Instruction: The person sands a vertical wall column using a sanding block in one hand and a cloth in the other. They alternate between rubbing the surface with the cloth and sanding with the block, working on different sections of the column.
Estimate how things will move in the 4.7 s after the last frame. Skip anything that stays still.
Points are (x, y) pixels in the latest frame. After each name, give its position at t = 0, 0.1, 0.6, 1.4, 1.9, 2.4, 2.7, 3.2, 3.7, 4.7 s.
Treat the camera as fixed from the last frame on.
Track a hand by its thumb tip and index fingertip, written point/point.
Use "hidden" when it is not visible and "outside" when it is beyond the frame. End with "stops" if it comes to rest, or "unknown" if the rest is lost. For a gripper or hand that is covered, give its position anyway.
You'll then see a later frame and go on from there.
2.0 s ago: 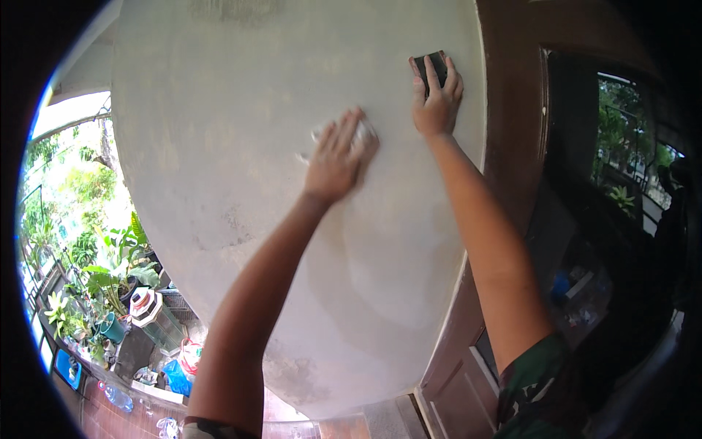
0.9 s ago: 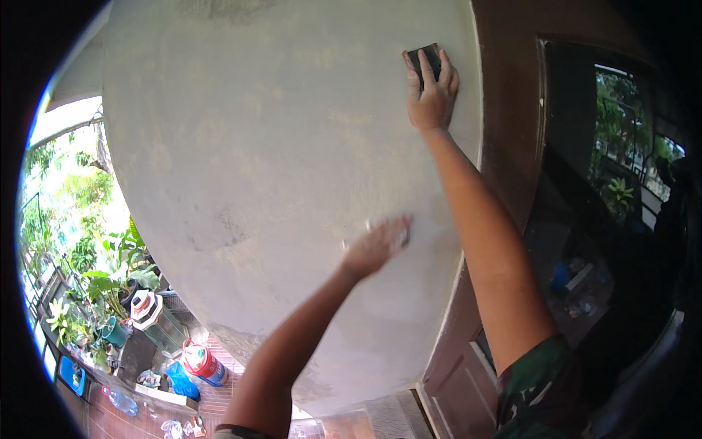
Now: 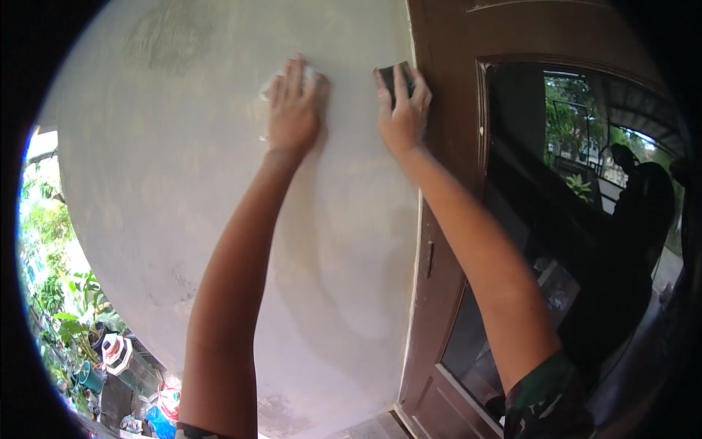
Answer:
crumpled white cloth: (294, 85) (332, 111) (383, 272) (383, 292) (230, 164) (262, 287) (155, 257) (158, 339) (135, 267) (189, 249)
black and reddish sanding block: (395, 82) (396, 71) (374, 65) (373, 65) (381, 68) (303, 134) (242, 175) (251, 185) stops
left hand: (306, 99)/(316, 73) (339, 129)/(355, 104) (386, 287)/(400, 276) (389, 308)/(403, 295) (242, 184)/(250, 156) (272, 304)/(282, 289) (165, 271)/(161, 252) (165, 344)/(156, 334) (147, 278)/(137, 260) (204, 258)/(202, 244)
right hand: (379, 91)/(393, 67) (381, 76)/(397, 53) (360, 82)/(364, 57) (360, 82)/(364, 58) (368, 78)/(372, 56) (294, 153)/(291, 116) (233, 199)/(231, 165) (242, 203)/(241, 174) stops

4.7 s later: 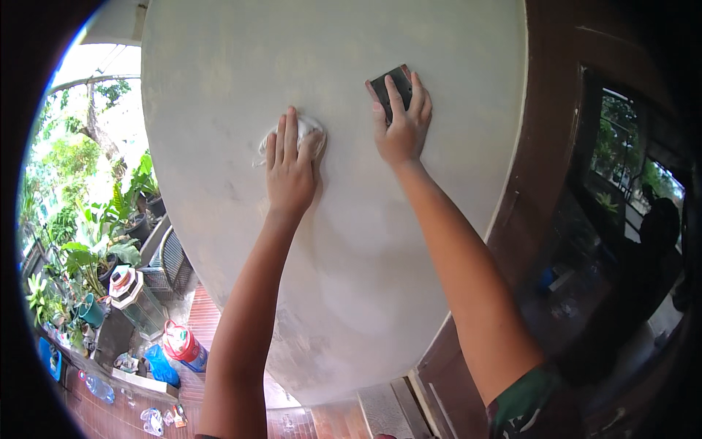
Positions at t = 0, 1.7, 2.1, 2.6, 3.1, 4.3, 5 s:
crumpled white cloth: (296, 138) (400, 158) (437, 231) (308, 340) (333, 429) outside outside
black and reddish sanding block: (392, 90) (460, 326) (474, 332) (448, 397) (379, 434) outside outside
left hand: (310, 151)/(315, 135) (398, 173)/(410, 163) (438, 245)/(449, 240) (310, 347)/(312, 331) (320, 425)/(336, 411) outside outside
right hand: (376, 105)/(386, 80) (477, 325)/(456, 320) (491, 336)/(471, 326) (470, 399)/(446, 386) (407, 430)/(376, 422) outside outside

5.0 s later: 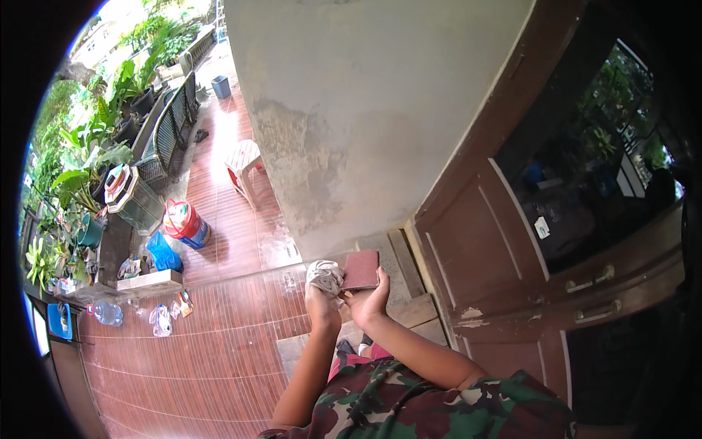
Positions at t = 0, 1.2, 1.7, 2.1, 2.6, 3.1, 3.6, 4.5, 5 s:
crumpled white cloth: (325, 277) (345, 219) (340, 209) (351, 197) (297, 7) outside outside (407, 20) (441, 56)
black and reddish sanding block: (361, 270) (385, 215) (379, 216) (373, 209) (403, 147) (408, 94) (417, 128) (425, 151) (438, 167)
left hand: (314, 273)/(325, 267) (334, 208)/(343, 203) (328, 195)/(342, 194) (343, 190)/(344, 188) (299, 13)/(291, 4) (315, 1)/outside outside (413, 35)/(432, 31) (444, 70)/(457, 68)
right hand: (381, 267)/(358, 261) (398, 214)/(377, 212) (395, 214)/(373, 212) (388, 206)/(366, 204) (422, 146)/(398, 143) (425, 93)/(404, 86) (432, 127)/(416, 118) (437, 154)/(422, 149) (450, 169)/(435, 162)

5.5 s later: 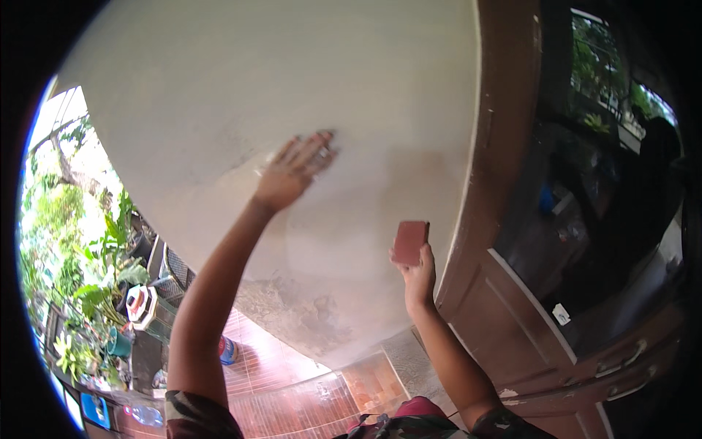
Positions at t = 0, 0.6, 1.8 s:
crumpled white cloth: (304, 155) (200, 183) (198, 182)
black and reddish sanding block: (410, 243) (284, 139) (267, 201)
left hand: (309, 175)/(331, 152) (205, 191)/(201, 165) (205, 190)/(201, 164)
right hand: (425, 244)/(410, 234) (272, 162)/(275, 136) (278, 218)/(268, 204)

